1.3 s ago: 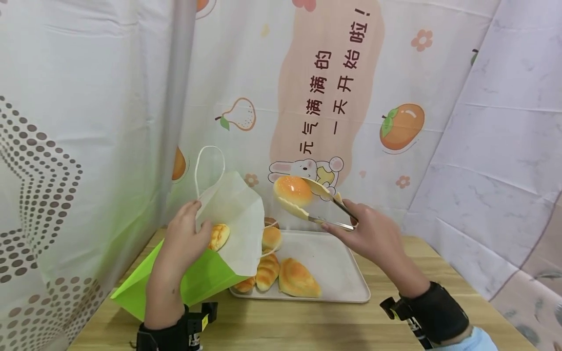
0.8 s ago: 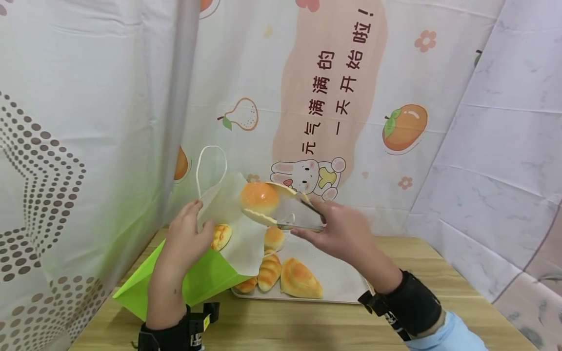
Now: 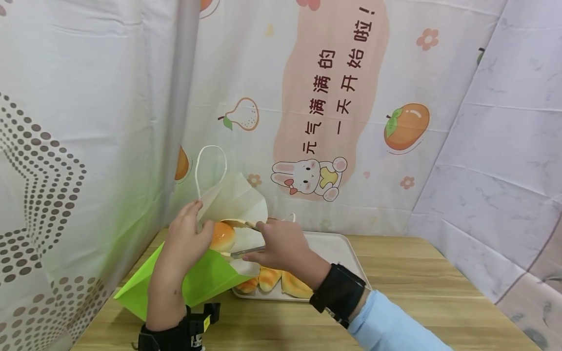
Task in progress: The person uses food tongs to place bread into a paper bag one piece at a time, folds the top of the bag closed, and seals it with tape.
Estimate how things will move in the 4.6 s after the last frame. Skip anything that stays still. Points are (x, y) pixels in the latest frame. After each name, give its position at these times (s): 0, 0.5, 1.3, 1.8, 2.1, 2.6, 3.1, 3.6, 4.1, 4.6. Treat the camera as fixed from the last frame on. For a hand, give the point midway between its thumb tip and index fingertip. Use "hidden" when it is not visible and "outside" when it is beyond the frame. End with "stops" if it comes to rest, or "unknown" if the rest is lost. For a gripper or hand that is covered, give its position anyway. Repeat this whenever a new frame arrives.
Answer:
food tongs with yellow tips: (243, 240) (237, 237) (236, 232) (231, 235) (233, 233) (269, 209) (351, 228) (340, 291) (339, 294) (344, 288)
round golden bun: (222, 236) (223, 233) (224, 229) (218, 234) (210, 231) stops
triangular bread: (295, 286) (295, 286) (295, 286) (295, 286) (295, 286) (295, 286) (295, 286) (295, 286) (295, 286) (312, 272)
right hand: (258, 251) (253, 251) (250, 245) (240, 249) (245, 247) (283, 215) (365, 248) (358, 305) (354, 305) (357, 299)

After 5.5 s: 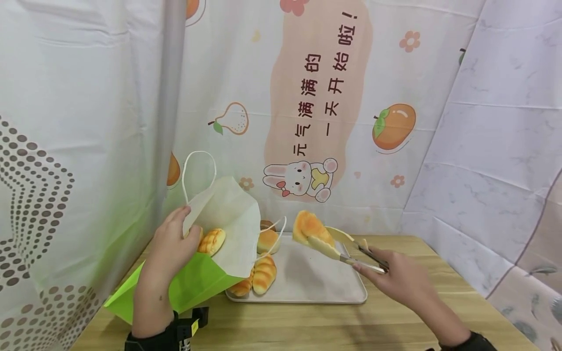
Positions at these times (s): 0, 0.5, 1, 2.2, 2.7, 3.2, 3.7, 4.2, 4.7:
green paper bag: (200, 258) (201, 258) (205, 261) (197, 261) (198, 263) (190, 262) stops
food tongs with yellow tips: (346, 250) (338, 223) (305, 215) (232, 250) (216, 248) (219, 252) (218, 251) (236, 224) (305, 196)
triangular bread: (312, 231) (299, 201) (266, 195) (204, 251) (200, 254) (195, 251) stops
left hand: (195, 216) (196, 216) (204, 221) (189, 215) (194, 219) (183, 216) (185, 219) (184, 221) (185, 224)
right hand: (365, 259) (355, 230) (321, 223) (251, 259) (228, 261) (235, 263) (235, 266) (251, 229) (321, 208)

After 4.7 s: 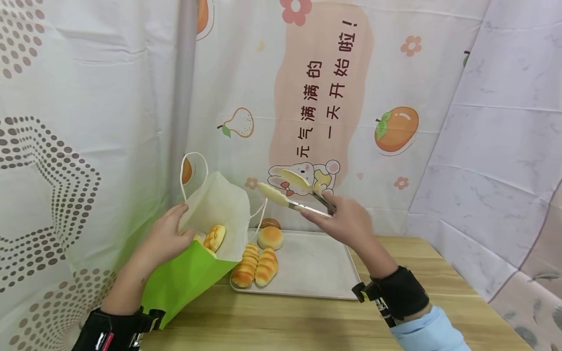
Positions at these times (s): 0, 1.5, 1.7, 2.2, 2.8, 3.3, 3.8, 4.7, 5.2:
food tongs with yellow tips: (299, 196) (320, 276) (311, 278) (299, 271) (314, 265) (329, 255) (333, 234) (313, 195) (245, 204)
tapered striped roll: (266, 267) (266, 267) (266, 267) (276, 262) (288, 253) (303, 242) (306, 220) (275, 177) (206, 197)
left hand: (192, 219) (188, 221) (186, 221) (177, 223) stops
right hand: (315, 208) (332, 286) (324, 288) (312, 283) (326, 276) (343, 263) (352, 241) (330, 201) (262, 214)

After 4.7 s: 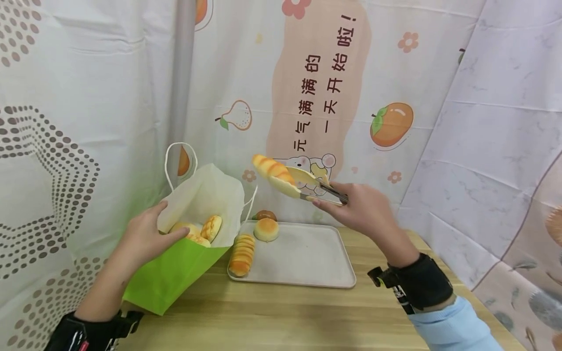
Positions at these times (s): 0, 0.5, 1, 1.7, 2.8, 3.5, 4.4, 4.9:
food tongs with yellow tips: (309, 189) (243, 197) (220, 223) (196, 227) (292, 183) (290, 240) (293, 238) (306, 226)
tapered striped roll: (274, 172) (208, 193) (193, 224) (190, 222) (190, 229) stops
round golden bun: (266, 229) (266, 229) (266, 229) (266, 229) (266, 229) (266, 229) (274, 227) (283, 212)
right hand: (326, 195) (260, 206) (236, 229) (218, 224) (301, 194) (302, 249) (307, 246) (320, 233)

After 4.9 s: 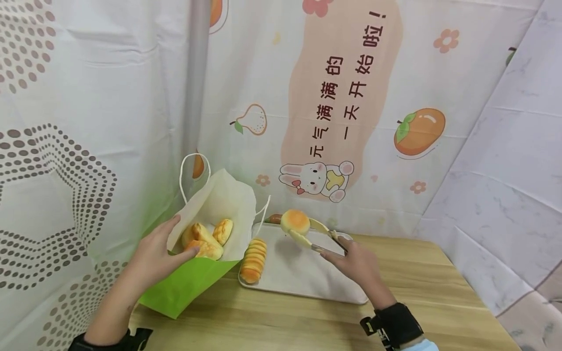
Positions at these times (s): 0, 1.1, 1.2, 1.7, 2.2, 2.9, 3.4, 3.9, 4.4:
food tongs with yellow tips: (319, 239) (319, 199) (311, 196) (265, 210) (243, 223) (233, 209) (225, 215) (220, 219) (222, 221)
round golden bun: (295, 222) (284, 177) (274, 177) (229, 200) (215, 219) (213, 206) (214, 212) (214, 215) (216, 219)
right hand: (333, 247) (337, 210) (331, 208) (286, 221) (261, 238) (244, 222) (236, 221) stops

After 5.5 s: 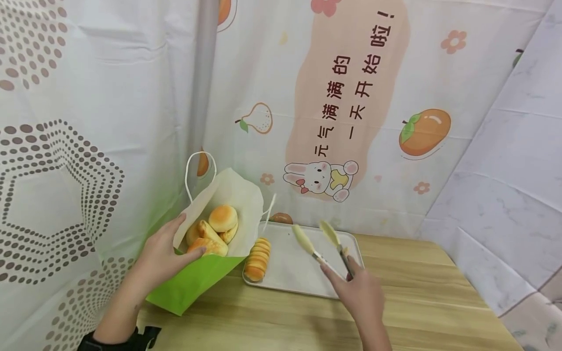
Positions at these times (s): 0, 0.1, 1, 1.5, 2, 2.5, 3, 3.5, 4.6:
food tongs with yellow tips: (327, 249) (317, 262) (309, 285) (322, 281) (348, 286) (333, 271) (332, 272) (337, 272) (334, 259)
long ridged bread: (257, 260) (257, 260) (289, 260) (303, 258) (311, 255) (311, 255) (311, 255) (313, 255) (306, 234)
right hand: (338, 264) (328, 274) (324, 300) (339, 297) (362, 300) (349, 282) (346, 280) (351, 283) (352, 269)

